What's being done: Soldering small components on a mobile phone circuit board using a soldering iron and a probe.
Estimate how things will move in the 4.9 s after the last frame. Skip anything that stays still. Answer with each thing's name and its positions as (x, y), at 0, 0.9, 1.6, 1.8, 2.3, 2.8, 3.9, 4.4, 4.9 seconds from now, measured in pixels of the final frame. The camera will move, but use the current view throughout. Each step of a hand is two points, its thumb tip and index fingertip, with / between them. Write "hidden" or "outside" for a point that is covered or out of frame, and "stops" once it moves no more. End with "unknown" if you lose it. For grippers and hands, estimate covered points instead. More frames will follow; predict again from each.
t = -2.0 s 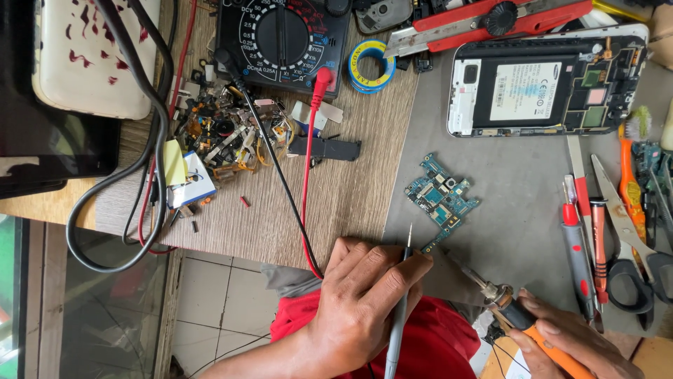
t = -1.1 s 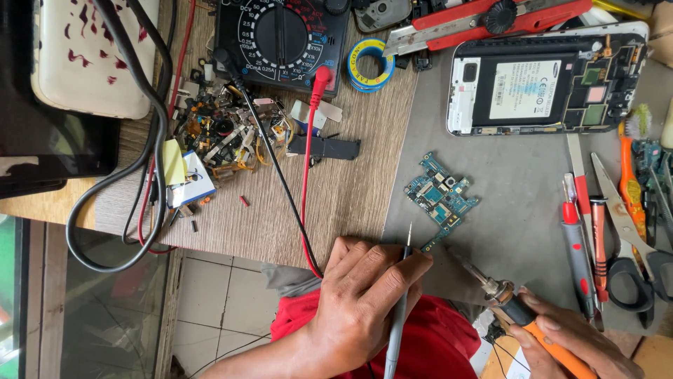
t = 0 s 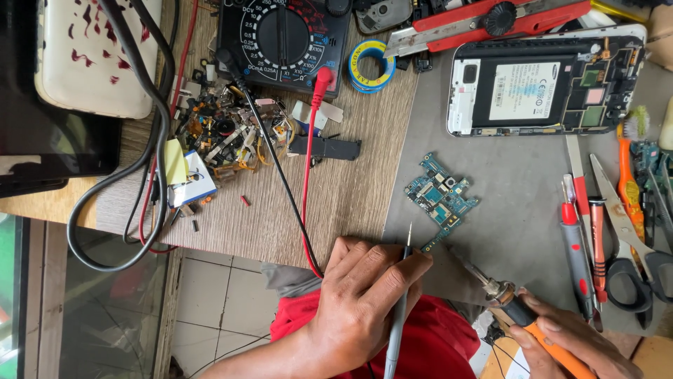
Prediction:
right hand: (562, 378)/(535, 326) (517, 348)/(536, 311) (518, 346)/(536, 311) (532, 350)/(538, 317) (559, 370)/(535, 327) (559, 372)/(535, 327) (543, 362)/(533, 320) (526, 352)/(528, 318) (545, 369)/(536, 326)

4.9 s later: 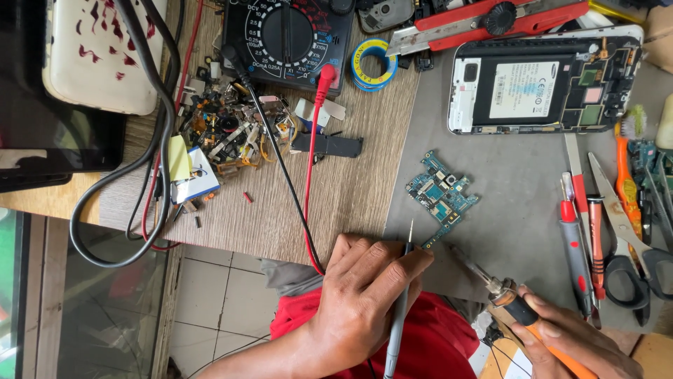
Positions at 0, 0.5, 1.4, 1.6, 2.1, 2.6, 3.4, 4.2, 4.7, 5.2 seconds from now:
right hand: (545, 366)/(536, 323) (532, 353)/(533, 316) (526, 342)/(534, 312) (526, 343)/(534, 313) (529, 350)/(534, 315) (524, 347)/(532, 314) (530, 345)/(534, 312) (533, 346)/(535, 312) (531, 343)/(536, 312) (566, 365)/(537, 316)

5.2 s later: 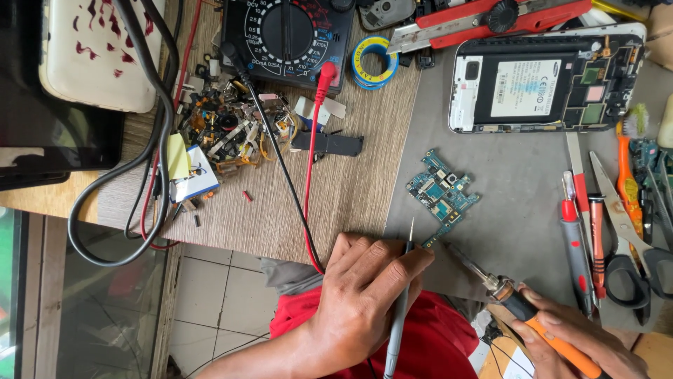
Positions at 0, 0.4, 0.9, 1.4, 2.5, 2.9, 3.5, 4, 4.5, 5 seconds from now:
right hand: (566, 364)/(537, 315) (543, 354)/(536, 315) (533, 345)/(536, 311) (538, 354)/(535, 313) (567, 358)/(537, 309) (538, 358)/(537, 315) (565, 360)/(537, 314) (568, 366)/(535, 311) (553, 359)/(532, 313) (512, 336)/(531, 307)

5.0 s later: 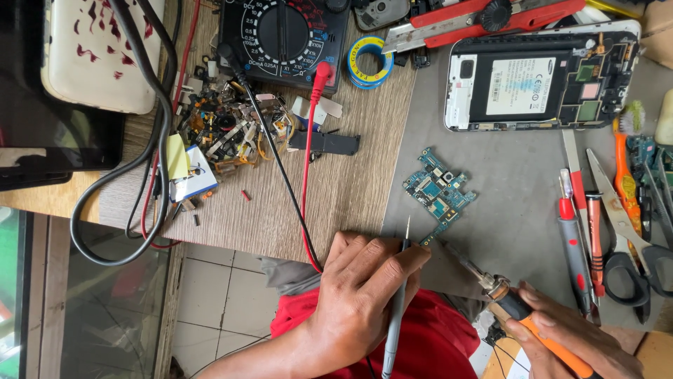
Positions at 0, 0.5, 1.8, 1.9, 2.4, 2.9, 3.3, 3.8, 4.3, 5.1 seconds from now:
right hand: (512, 334)/(530, 305) (535, 360)/(535, 317) (562, 360)/(532, 310) (565, 361)/(532, 310) (555, 360)/(534, 313) (545, 357)/(532, 310) (550, 363)/(533, 313) (535, 352)/(531, 311) (549, 355)/(533, 315) (540, 353)/(529, 309)

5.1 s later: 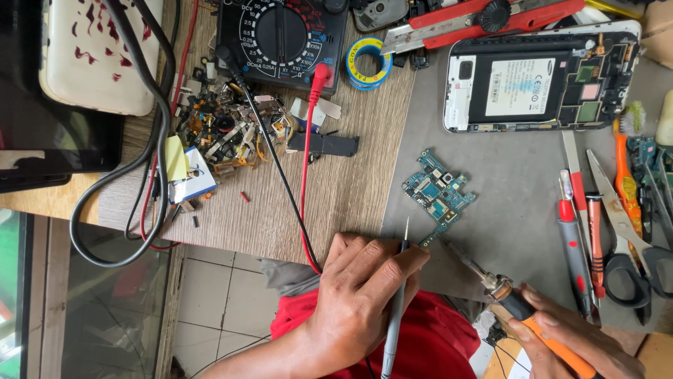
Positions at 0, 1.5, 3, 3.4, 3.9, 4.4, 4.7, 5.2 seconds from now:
right hand: (540, 354)/(530, 310) (518, 345)/(538, 308) (536, 354)/(532, 315) (542, 357)/(532, 316) (565, 362)/(534, 324) (553, 355)/(533, 318) (549, 356)/(533, 320) (538, 357)/(532, 319)

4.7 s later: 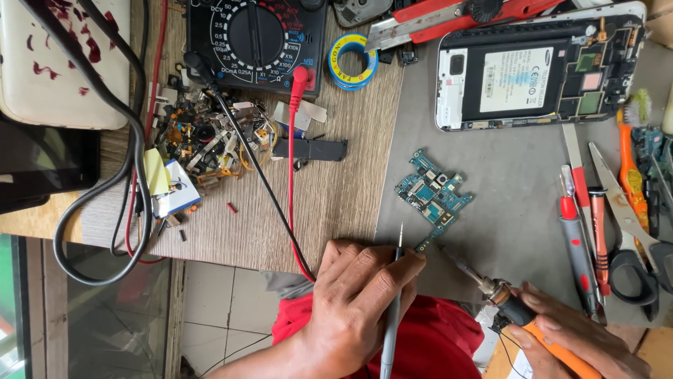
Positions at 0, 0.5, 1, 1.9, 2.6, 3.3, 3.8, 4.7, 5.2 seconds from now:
right hand: (553, 355)/(535, 319) (542, 356)/(535, 318) (548, 357)/(533, 318) (558, 362)/(538, 320) (531, 361)/(529, 315) (551, 354)/(524, 308) (545, 366)/(532, 316) (540, 359)/(531, 315) (550, 361)/(530, 314)

